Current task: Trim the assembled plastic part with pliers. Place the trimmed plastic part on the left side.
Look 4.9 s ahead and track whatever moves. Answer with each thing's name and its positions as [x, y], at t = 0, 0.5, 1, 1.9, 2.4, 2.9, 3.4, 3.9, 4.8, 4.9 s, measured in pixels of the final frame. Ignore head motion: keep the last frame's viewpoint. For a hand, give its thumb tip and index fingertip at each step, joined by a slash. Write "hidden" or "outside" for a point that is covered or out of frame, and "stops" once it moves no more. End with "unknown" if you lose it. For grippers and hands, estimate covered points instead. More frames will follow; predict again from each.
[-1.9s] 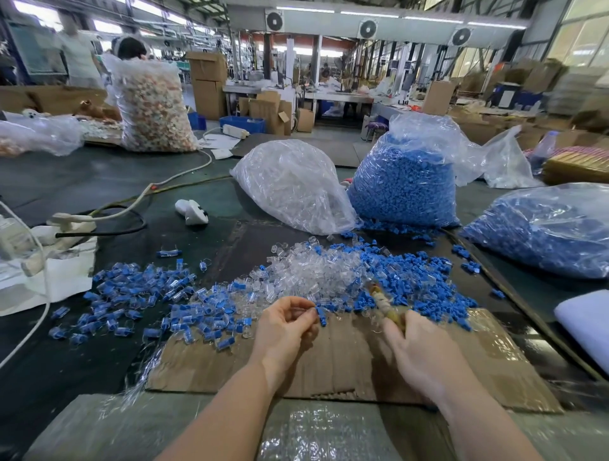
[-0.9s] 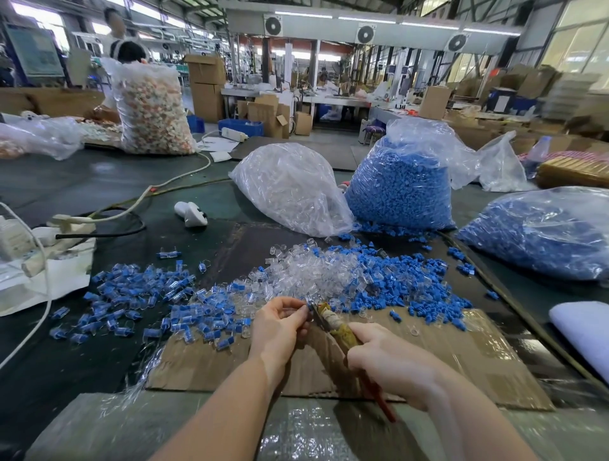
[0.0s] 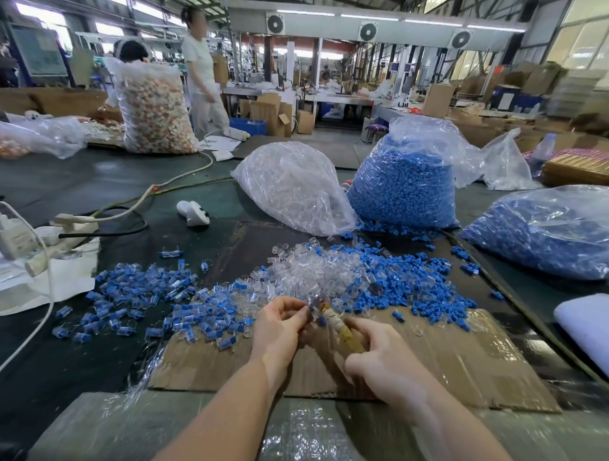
pliers with red and taped handles: [348, 338] [414, 325] [419, 328] stops
small transparent plastic parts: hidden hidden hidden [311, 315] [313, 317] [324, 316] [327, 324] [325, 321] stops
left hand: [306, 310]/[308, 307] [311, 313]/[314, 303] [234, 286]/[235, 284] [313, 313]/[316, 292] [319, 315]/[318, 293] [326, 313]/[330, 307] [330, 325]/[335, 318] [327, 331]/[334, 307] [321, 322]/[325, 320] [323, 325]/[327, 322]
right hand: [342, 362]/[331, 337] [396, 324]/[428, 299] [354, 319]/[351, 300] [322, 313]/[319, 310] [346, 319]/[336, 298] [334, 327]/[332, 322] [340, 330]/[336, 328] [347, 325]/[341, 319] [332, 333]/[339, 342] [332, 333]/[340, 344]

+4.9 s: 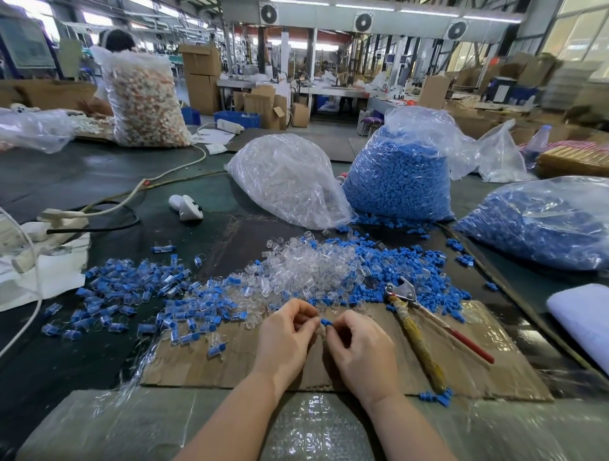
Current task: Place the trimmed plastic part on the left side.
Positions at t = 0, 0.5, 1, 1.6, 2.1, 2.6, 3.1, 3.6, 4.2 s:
pliers with red and taped handles: [413, 322] [413, 322] [413, 322] [410, 319] [394, 308] [342, 330] [339, 329] [340, 332] [402, 319]
small transparent plastic parts: [316, 318] [318, 318] [318, 318] [316, 316] [311, 308] [306, 302] [306, 303] [305, 303] [310, 310]
small blue plastic parts: [325, 321] [325, 321] [324, 321] [321, 317] [316, 308] [311, 301] [310, 302] [308, 303] [314, 315]
left hand: [317, 319]/[322, 317] [318, 317]/[323, 314] [321, 319]/[323, 316] [317, 316]/[316, 312] [312, 311]/[313, 306] [305, 303]/[307, 302] [302, 305]/[305, 304] [302, 306]/[305, 304] [308, 306]/[315, 300]
right hand: [327, 328]/[335, 339] [321, 329]/[323, 313] [320, 330]/[319, 314] [393, 312]/[432, 297] [385, 305]/[398, 304] [345, 352]/[341, 351] [339, 349]/[337, 350] [334, 345]/[330, 349] [385, 319]/[415, 294]

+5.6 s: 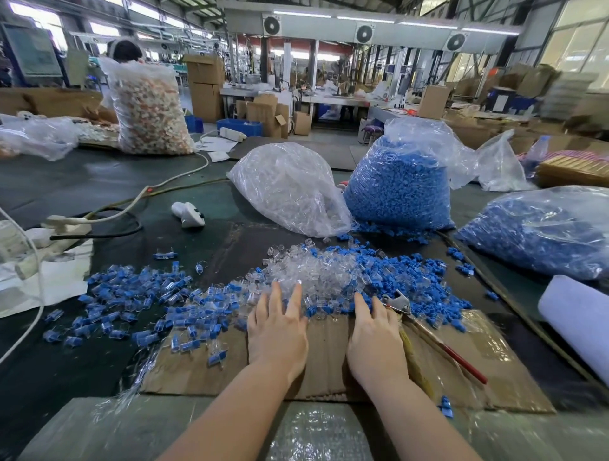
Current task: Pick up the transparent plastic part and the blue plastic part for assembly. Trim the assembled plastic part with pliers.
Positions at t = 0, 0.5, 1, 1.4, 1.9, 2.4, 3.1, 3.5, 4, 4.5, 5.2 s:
small transparent plastic parts: hidden hidden hidden [327, 332] [320, 328] [324, 332] [318, 327] [317, 322] [315, 321] [321, 328] [321, 328]
left hand: [302, 307]/[293, 273] [319, 317]/[317, 284] [328, 326]/[324, 298] [334, 335]/[337, 314] [323, 326]/[330, 316] [327, 331]/[334, 332] [320, 320]/[325, 319] [317, 319]/[323, 318] [317, 320]/[324, 318] [321, 326]/[331, 323] [321, 326]/[328, 325]
right hand: [356, 320]/[360, 280] [364, 322]/[349, 298] [350, 329]/[344, 310] [340, 340]/[327, 299] [345, 341]/[337, 318] [347, 340]/[341, 328] [350, 339]/[346, 334] [337, 326]/[338, 331] [334, 330]/[337, 336] [329, 336]/[336, 343] [319, 337]/[332, 337]

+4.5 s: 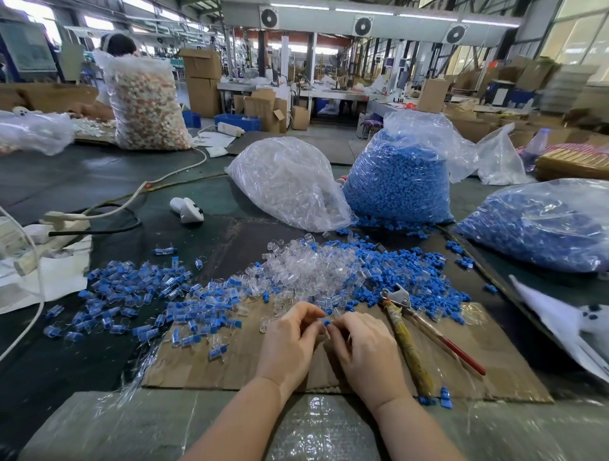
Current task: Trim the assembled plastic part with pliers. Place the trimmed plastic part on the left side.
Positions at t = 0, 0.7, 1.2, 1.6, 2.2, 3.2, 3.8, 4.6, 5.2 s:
pliers with red and taped handles: [407, 324] [407, 324] [407, 324] [407, 324] [404, 325] [346, 322] [347, 322] [402, 319] [407, 319]
small transparent plastic parts: [321, 322] [321, 322] [321, 322] [320, 321] [314, 314] [307, 293] [307, 292] hidden hidden
small blue plastic parts: [327, 322] [327, 324] [325, 323] [325, 324] [319, 315] [311, 292] [311, 292] hidden hidden
left hand: [321, 320]/[331, 317] [321, 321]/[328, 319] [321, 323]/[328, 319] [322, 320]/[327, 319] [314, 316]/[317, 311] [305, 291]/[308, 290] [302, 289]/[305, 288] [234, 287]/[235, 274] [283, 313]/[286, 288]
right hand: [329, 330]/[336, 337] [319, 331]/[331, 331] [318, 333]/[325, 321] [322, 332]/[326, 319] [393, 326]/[432, 309] [346, 338]/[351, 343] [344, 336]/[349, 345] [391, 319]/[411, 287] [340, 313]/[341, 298]

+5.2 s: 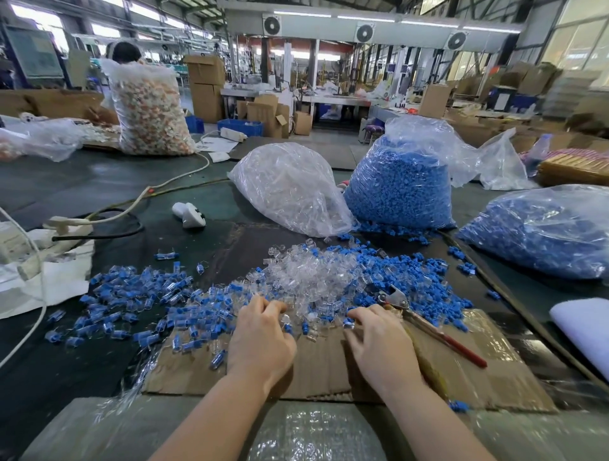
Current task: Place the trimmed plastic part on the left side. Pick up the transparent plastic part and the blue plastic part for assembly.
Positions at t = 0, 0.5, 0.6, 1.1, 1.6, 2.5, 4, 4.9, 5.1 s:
small transparent plastic parts: [285, 318] [317, 321] [318, 319] [308, 317] [316, 320] [319, 326] [321, 328] [329, 332] [332, 334]
small blue plastic parts: [348, 324] [344, 314] [344, 312] [325, 330] [335, 334] [350, 332] [348, 332] [335, 331] [338, 334]
left hand: [284, 319]/[288, 294] [323, 319]/[324, 302] [325, 315]/[326, 299] [310, 313]/[308, 316] [319, 324]/[321, 312] [321, 328]/[329, 323] [325, 328]/[331, 325] [329, 331]/[337, 328] [334, 335]/[341, 335]
right hand: [341, 320]/[342, 304] [350, 316]/[342, 307] [345, 315]/[336, 305] [321, 328]/[317, 320] [338, 325]/[332, 325] [350, 351]/[345, 330] [358, 334]/[351, 329] [340, 339]/[347, 344] [338, 339]/[346, 346]

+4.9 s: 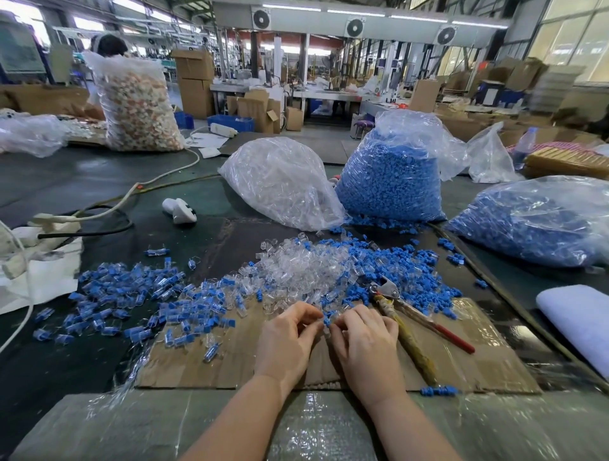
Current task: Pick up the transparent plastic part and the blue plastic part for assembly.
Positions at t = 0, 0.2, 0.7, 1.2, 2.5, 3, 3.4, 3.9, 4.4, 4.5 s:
pliers with red and taped handles: [400, 318] [400, 318] [400, 318] [400, 318] [400, 318] [400, 318] [400, 318] [395, 311] [340, 305] [340, 309]
small transparent plastic parts: [321, 322] [324, 325] [319, 320] [320, 322] [320, 323] [322, 323] [317, 321] [314, 312] [308, 287] [306, 289]
small blue plastic parts: [327, 321] [330, 324] [325, 321] [326, 324] [324, 325] [325, 325] [322, 313] [317, 299] [313, 285] [311, 289]
left hand: [321, 322]/[328, 318] [326, 326]/[333, 324] [318, 321]/[327, 314] [320, 322]/[330, 320] [320, 323]/[326, 322] [320, 323]/[326, 321] [317, 322]/[323, 319] [313, 313]/[316, 309] [307, 286]/[308, 283] [304, 289]/[308, 284]
right hand: [332, 329]/[339, 333] [330, 329]/[338, 335] [329, 329]/[332, 334] [319, 335]/[325, 322] [321, 333]/[323, 324] [324, 333]/[323, 325] [360, 313]/[373, 299] [386, 314]/[410, 308] [338, 302]/[345, 332] [334, 329]/[340, 339]

